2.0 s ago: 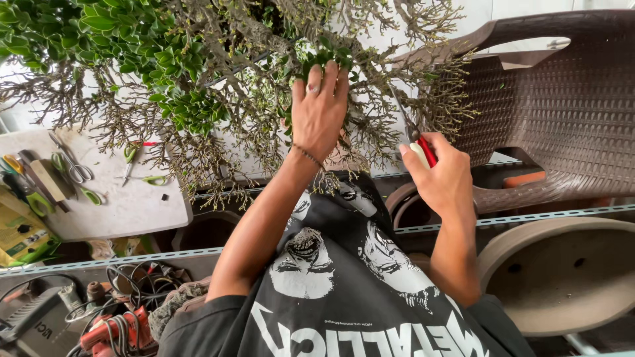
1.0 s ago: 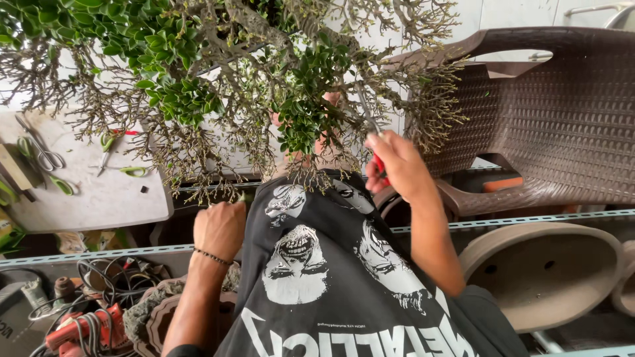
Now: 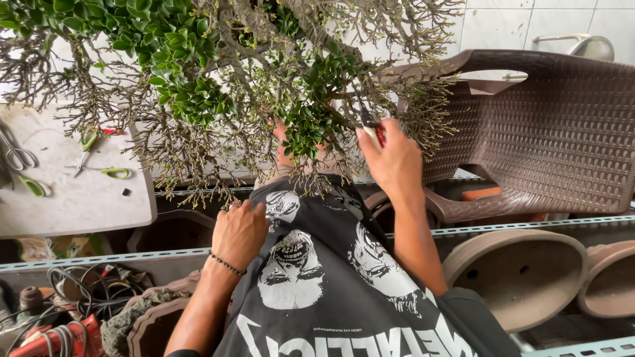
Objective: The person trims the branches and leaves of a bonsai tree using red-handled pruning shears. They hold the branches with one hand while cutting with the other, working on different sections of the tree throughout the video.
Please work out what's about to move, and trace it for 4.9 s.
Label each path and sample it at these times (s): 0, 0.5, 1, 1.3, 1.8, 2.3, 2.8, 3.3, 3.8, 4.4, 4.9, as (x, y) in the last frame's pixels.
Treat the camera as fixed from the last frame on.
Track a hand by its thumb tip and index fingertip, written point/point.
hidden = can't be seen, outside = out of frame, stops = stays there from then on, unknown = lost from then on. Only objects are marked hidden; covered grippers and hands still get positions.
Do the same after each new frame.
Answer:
red and white pruning shears: (368, 119) (388, 98) (384, 91) (383, 91) (377, 90) (387, 102) (384, 102) (395, 98) (390, 102) (380, 92) (383, 89)
left hand: (264, 222)/(258, 219) (334, 141)/(347, 118) (343, 124)/(356, 96) (343, 126)/(356, 98) (346, 117)/(357, 101) (330, 61)/(341, 54) (327, 62)/(339, 57) (340, 72)/(341, 60) (329, 66)/(356, 52) (335, 73)/(347, 63) (351, 55)/(344, 63)
right hand: (365, 127)/(378, 129) (389, 110)/(403, 87) (384, 103)/(398, 81) (385, 102)/(402, 83) (377, 97)/(395, 84) (383, 111)/(401, 92) (381, 112)/(392, 95) (390, 109)/(406, 82) (382, 112)/(406, 82) (378, 108)/(400, 74) (395, 102)/(403, 67)

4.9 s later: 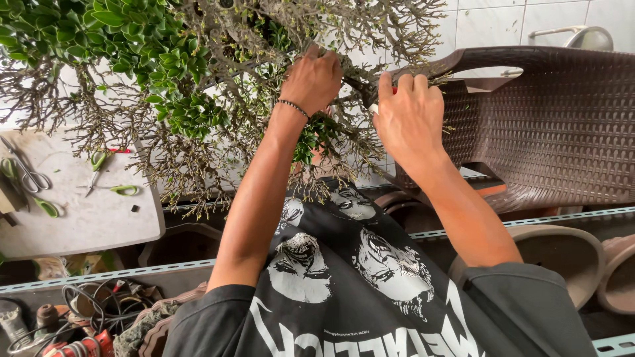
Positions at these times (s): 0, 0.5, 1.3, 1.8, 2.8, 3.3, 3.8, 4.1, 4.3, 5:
red and white pruning shears: (371, 95) (371, 94) (393, 115) (373, 99) (376, 95) (384, 102) (382, 106) (378, 106) (377, 116) (370, 109)
left hand: (339, 65)/(333, 73) (334, 64)/(332, 74) (323, 59)/(335, 59) (327, 55)/(328, 59) (340, 58)/(328, 63) (318, 72)/(332, 64) (308, 70)/(322, 65) (307, 70)/(321, 62) (302, 69)/(321, 56) (320, 88)/(328, 75)
right hand: (384, 106)/(388, 73) (385, 102)/(387, 72) (383, 120)/(394, 123) (363, 102)/(374, 115) (366, 99)/(380, 113) (377, 109)/(384, 113) (375, 114)/(385, 107) (382, 114)/(382, 125) (380, 113)/(378, 131) (369, 106)/(363, 123)

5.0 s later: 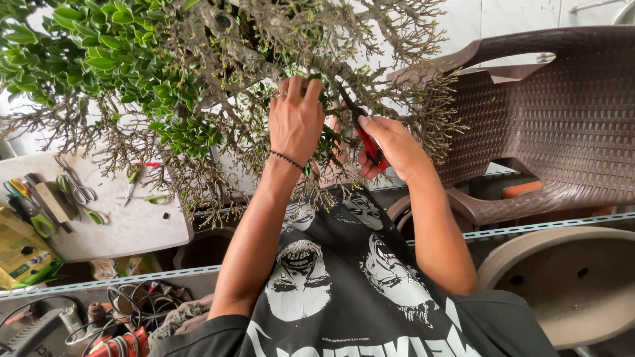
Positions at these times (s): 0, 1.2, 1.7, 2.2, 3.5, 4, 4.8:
red and white pruning shears: (361, 122) (368, 92) (373, 97) (365, 103) (356, 117) (353, 113) (351, 112)
left hand: (311, 103)/(318, 90) (318, 82)/(316, 84) (306, 96)/(317, 78) (317, 93)/(318, 93) (313, 149)/(318, 125) stops
right hand: (359, 120)/(356, 136) (365, 106)/(375, 83) (373, 112)/(385, 84) (376, 114)/(368, 85) (359, 130)/(366, 100) (355, 125)/(364, 100) (355, 126)/(360, 101)

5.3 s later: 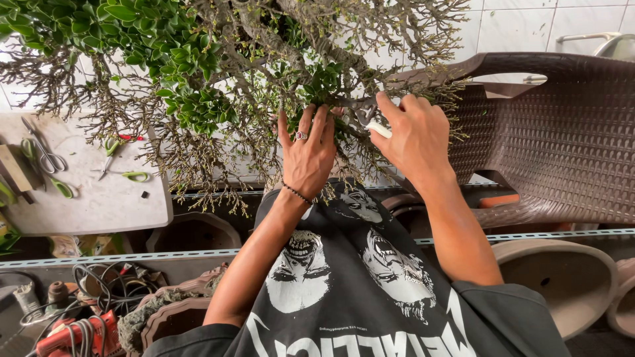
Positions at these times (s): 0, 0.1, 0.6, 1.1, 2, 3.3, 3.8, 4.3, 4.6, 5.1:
red and white pruning shears: (368, 114) (365, 112) (360, 118) (368, 124) (338, 94) (367, 100) (366, 97) (379, 111) (366, 112) (392, 143)
left hand: (322, 143)/(331, 120) (323, 142)/(328, 118) (323, 140)/(323, 108) (328, 132)/(317, 100) (325, 134)/(310, 103) (319, 131)/(321, 96) (322, 132)/(320, 97) (326, 129)/(325, 90) (322, 128)/(321, 91) (335, 93)/(335, 80)
right hand: (372, 125)/(380, 98) (371, 123)/(378, 96) (361, 128)/(370, 100) (372, 136)/(382, 106) (350, 108)/(355, 78) (363, 112)/(382, 84) (364, 109)/(375, 79) (377, 123)/(389, 97) (368, 129)/(380, 99) (381, 145)/(385, 144)

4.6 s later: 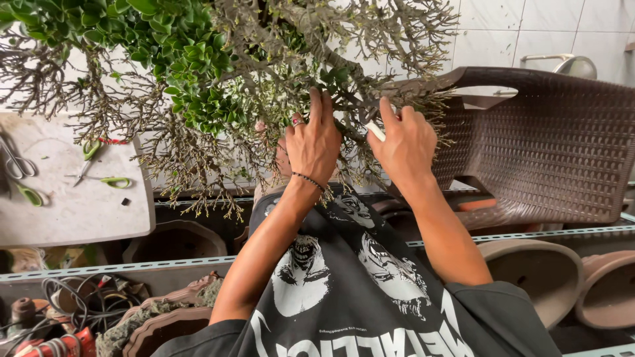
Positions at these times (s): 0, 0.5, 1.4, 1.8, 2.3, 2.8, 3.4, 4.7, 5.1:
red and white pruning shears: (369, 114) (393, 144) (378, 113) (377, 105) (373, 107) (371, 108) (365, 104) (370, 77) (362, 72)
left hand: (325, 130)/(326, 93) (340, 96)/(340, 83) (332, 91)/(331, 83) (330, 93)/(326, 84) (331, 93)/(328, 81) (334, 92)/(327, 77) (333, 93)/(324, 80) (331, 91)/(324, 88) (330, 91)/(323, 91)
right hand: (371, 130)/(383, 102) (384, 145)/(386, 145) (378, 113)/(379, 135) (378, 105)/(379, 125) (376, 108)/(375, 123) (375, 112)/(386, 115) (366, 109)/(379, 111) (369, 78)/(410, 104) (357, 70)/(396, 82)

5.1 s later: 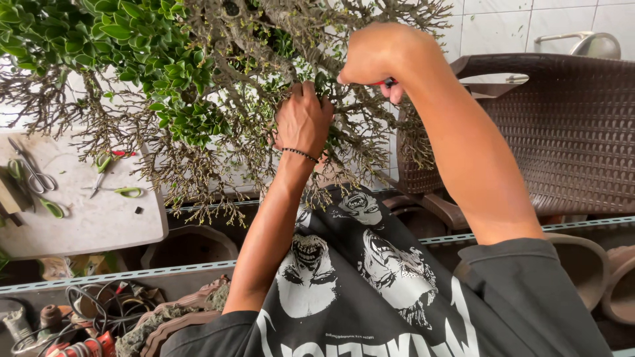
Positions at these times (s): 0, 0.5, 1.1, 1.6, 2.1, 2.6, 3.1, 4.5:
red and white pruning shears: (342, 79) (351, 78) (354, 143) (337, 138) (334, 132) (334, 132) (332, 132) (328, 144)
left hand: (319, 96)/(313, 97) (320, 99)/(316, 85) (306, 104)/(308, 88) (305, 94)/(310, 90) (303, 97)/(308, 93) (303, 97)/(307, 93) (303, 97)/(308, 93) (307, 89)/(311, 85)
right hand: (337, 77)/(377, 88) (351, 76)/(393, 87) (357, 148)/(357, 158) (333, 143)/(337, 146) (328, 138)/(330, 144) (331, 137)/(332, 144) (325, 135)/(327, 143) (340, 136)/(328, 152)

